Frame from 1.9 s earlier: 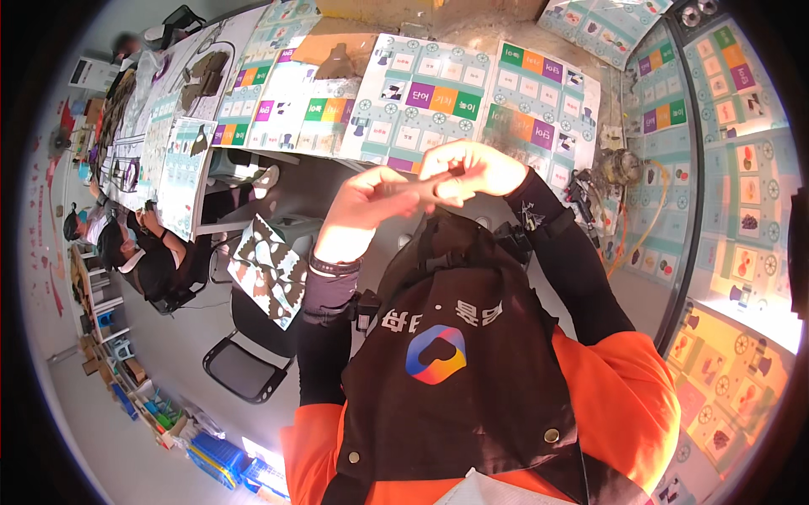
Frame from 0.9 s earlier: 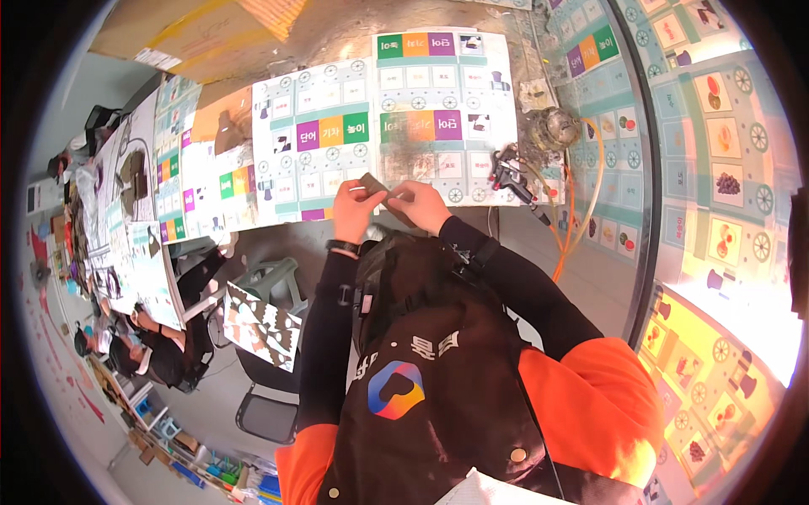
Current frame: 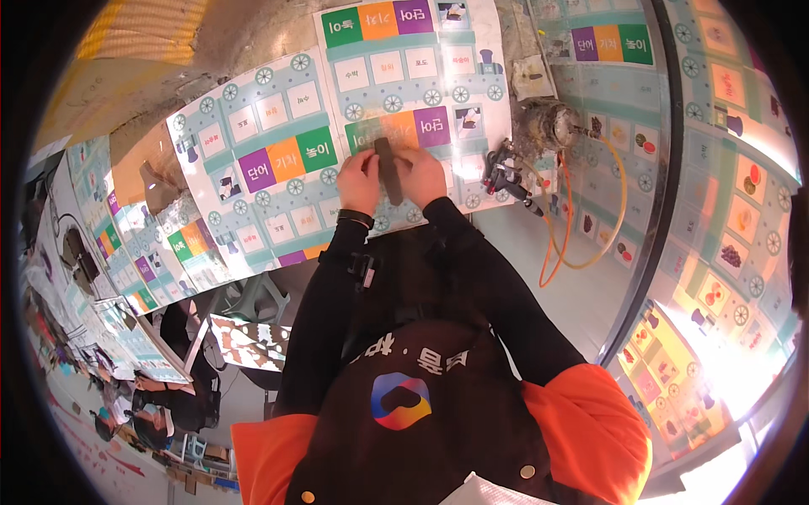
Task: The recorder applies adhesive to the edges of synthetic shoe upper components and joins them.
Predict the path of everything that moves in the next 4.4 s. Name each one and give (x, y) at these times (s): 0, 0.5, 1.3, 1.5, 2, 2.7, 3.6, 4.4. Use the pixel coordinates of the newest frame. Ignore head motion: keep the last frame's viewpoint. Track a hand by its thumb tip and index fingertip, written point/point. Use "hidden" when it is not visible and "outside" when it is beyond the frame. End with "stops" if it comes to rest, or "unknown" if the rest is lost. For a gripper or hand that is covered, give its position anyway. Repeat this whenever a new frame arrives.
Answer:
right hand: (397, 162)/(401, 159) (397, 153)/(396, 147) stops

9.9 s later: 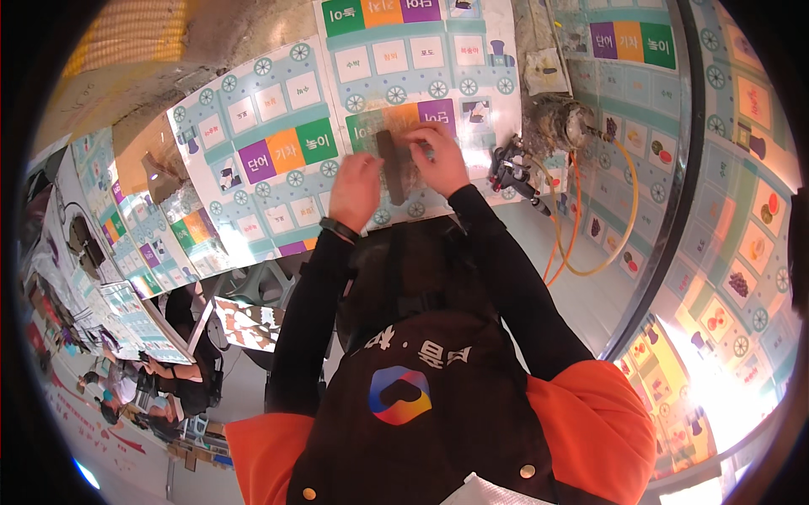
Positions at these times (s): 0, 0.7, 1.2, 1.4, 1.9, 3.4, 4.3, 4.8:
dark olive-brown shoe upper strip: (391, 168) (386, 161) (389, 166) (389, 167) (390, 167) (387, 157) (392, 145) (400, 146)
black adhesive spray gun with hoses: (511, 170) (507, 165) (510, 173) (510, 173) (510, 173) hidden (509, 157) (516, 154)
left hand: (376, 174)/(380, 162) (397, 199)/(396, 174) (375, 166)/(376, 159) (381, 165)/(381, 160) (383, 169)/(380, 162) (403, 192)/(398, 170) (412, 175)/(401, 160) (421, 171)/(411, 162)
right hand: (416, 149)/(412, 140) (513, 184)/(516, 157) (409, 162)/(408, 155) (399, 163)/(400, 155) (399, 166)/(401, 158) (405, 159)/(405, 154) (522, 175)/(522, 145) (521, 166)/(519, 140)

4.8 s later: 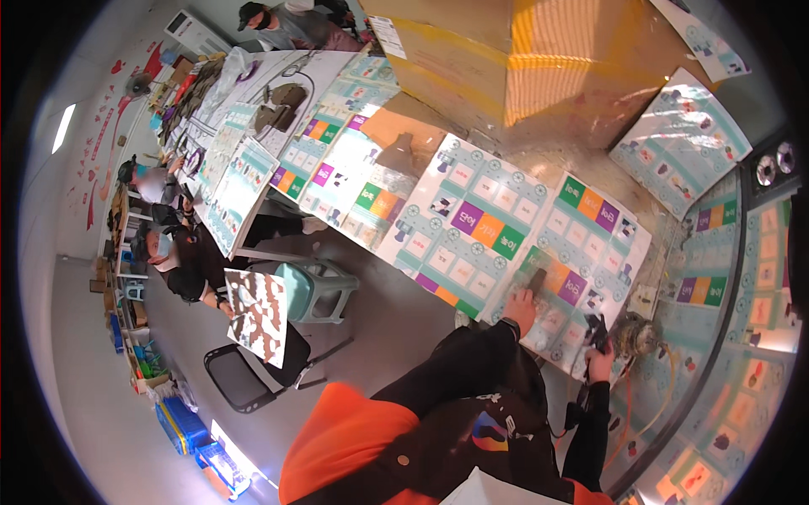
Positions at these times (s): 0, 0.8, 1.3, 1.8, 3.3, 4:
dark olive-brown shoe upper strip: (532, 288) (526, 287) (525, 284) (525, 285) (514, 284) (514, 281)
black adhesive spray gun with hoses: (597, 336) (561, 285) (559, 283) (556, 291) (588, 348) (585, 350)
left hand: (532, 312)/(529, 304) (514, 309)/(524, 294) (516, 308)/(524, 293) (513, 310)/(523, 292) (513, 292)/(503, 285) (511, 287)/(503, 282)
right hand: (591, 351)/(600, 333) (556, 297)/(554, 290) (557, 297)/(555, 289) (553, 303)/(552, 300) (579, 362)/(591, 350) (574, 358)/(594, 345)

